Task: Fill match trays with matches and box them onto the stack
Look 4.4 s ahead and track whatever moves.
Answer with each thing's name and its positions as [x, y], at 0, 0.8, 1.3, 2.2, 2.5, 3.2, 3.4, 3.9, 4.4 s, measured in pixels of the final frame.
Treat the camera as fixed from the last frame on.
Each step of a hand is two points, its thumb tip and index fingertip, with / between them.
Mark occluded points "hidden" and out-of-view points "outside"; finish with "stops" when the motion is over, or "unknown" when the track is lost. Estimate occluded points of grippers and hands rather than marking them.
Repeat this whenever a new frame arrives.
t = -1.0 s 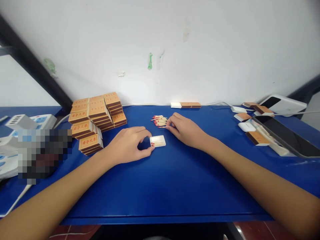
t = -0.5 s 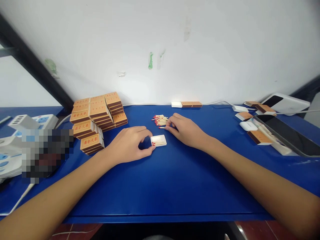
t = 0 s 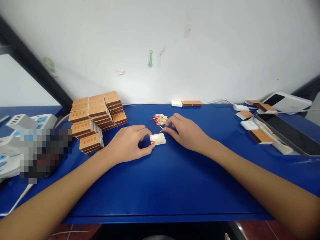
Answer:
red-tipped match: [162, 131] [157, 139] hidden hidden hidden hidden hidden hidden hidden
red-tipped match: hidden hidden hidden [164, 125] [164, 126] [157, 138] hidden hidden hidden
red-tipped match: hidden hidden hidden hidden hidden hidden [162, 124] [162, 124] [159, 134]
right hand: [165, 130]/[168, 128] [163, 135]/[164, 139] [164, 134]/[164, 137] [168, 125]/[170, 127] [168, 126]/[170, 126] [162, 136]/[163, 137] [169, 124]/[168, 124] [167, 124]/[167, 125] [165, 131]/[166, 134]

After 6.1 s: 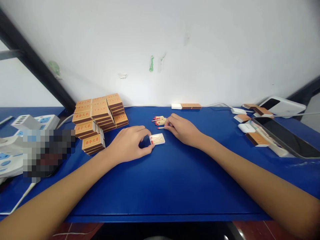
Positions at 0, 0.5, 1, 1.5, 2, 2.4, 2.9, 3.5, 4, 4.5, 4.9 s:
red-tipped match: [162, 128] [157, 136] hidden hidden hidden hidden hidden hidden hidden hidden hidden
red-tipped match: hidden hidden hidden [161, 127] [157, 138] hidden hidden hidden hidden hidden hidden
right hand: [166, 126]/[166, 128] [163, 132]/[163, 135] [168, 126]/[164, 124] [167, 126]/[168, 129] [163, 137]/[164, 140] [167, 129]/[166, 126] [167, 126]/[168, 129] [167, 126]/[167, 125] [167, 126]/[167, 129] stops

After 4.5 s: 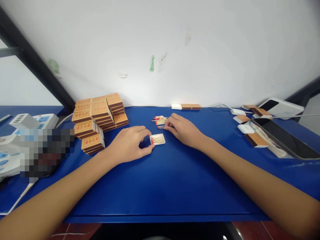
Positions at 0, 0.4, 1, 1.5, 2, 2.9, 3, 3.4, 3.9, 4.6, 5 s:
red-tipped match: hidden hidden hidden hidden hidden [160, 121] [161, 125] [161, 127] [164, 127] hidden hidden
right hand: [166, 126]/[167, 128] [166, 126]/[167, 128] [166, 127]/[165, 128] [165, 126]/[164, 125] [164, 125]/[165, 127] [166, 123]/[164, 123] [166, 123]/[165, 125] [165, 124]/[162, 125] [166, 126]/[169, 128] [167, 126]/[161, 123] [167, 125]/[167, 126]

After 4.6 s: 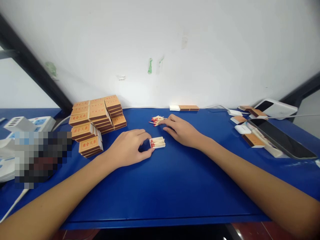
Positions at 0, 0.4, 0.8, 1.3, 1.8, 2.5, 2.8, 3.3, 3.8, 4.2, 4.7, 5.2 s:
red-tipped match: hidden hidden hidden hidden [164, 129] [156, 140] hidden hidden hidden hidden hidden hidden
red-tipped match: hidden hidden hidden hidden hidden hidden [161, 125] [159, 128] [159, 127] [160, 129] [156, 139] hidden
right hand: [166, 128]/[159, 125] [165, 126]/[165, 128] [165, 127]/[164, 129] [165, 127]/[166, 129] [167, 128]/[169, 128] [161, 137]/[162, 140] [167, 126]/[168, 126] [166, 126]/[166, 127] [165, 125]/[165, 127] [166, 126]/[166, 129] [161, 137]/[164, 138] [161, 140]/[163, 139]

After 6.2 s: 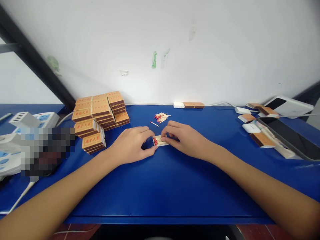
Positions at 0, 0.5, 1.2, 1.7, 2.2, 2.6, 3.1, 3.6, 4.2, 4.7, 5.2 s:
red-tipped match: [155, 124] [155, 124] [155, 124] [155, 124] [155, 124] [155, 124] [155, 124] [155, 124] [155, 124] [155, 124] [164, 122]
right hand: [164, 138]/[164, 140] [167, 135]/[168, 137] [167, 132]/[170, 135] [163, 136]/[164, 139] [161, 140]/[163, 142] [160, 142]/[162, 143] [160, 145]/[160, 146] [165, 142]/[162, 143] [159, 128]/[159, 126] [158, 126]/[160, 126] [170, 122]/[171, 124]

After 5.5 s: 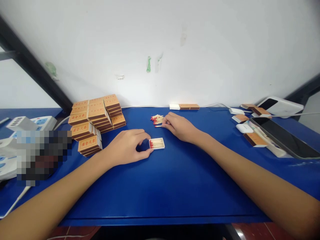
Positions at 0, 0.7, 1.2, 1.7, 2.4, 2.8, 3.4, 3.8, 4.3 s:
red-tipped match: [158, 125] [154, 136] hidden hidden hidden hidden hidden hidden hidden
red-tipped match: hidden hidden [158, 123] [159, 127] [153, 137] hidden hidden hidden hidden
red-tipped match: hidden hidden hidden hidden hidden [158, 125] [158, 127] [153, 139] hidden
right hand: [164, 123]/[165, 126] [160, 132]/[160, 134] [163, 123]/[161, 123] [163, 125]/[165, 128] [158, 135]/[159, 138] [163, 123]/[160, 124] [163, 125]/[163, 127] [159, 136]/[159, 139] [166, 124]/[167, 125]

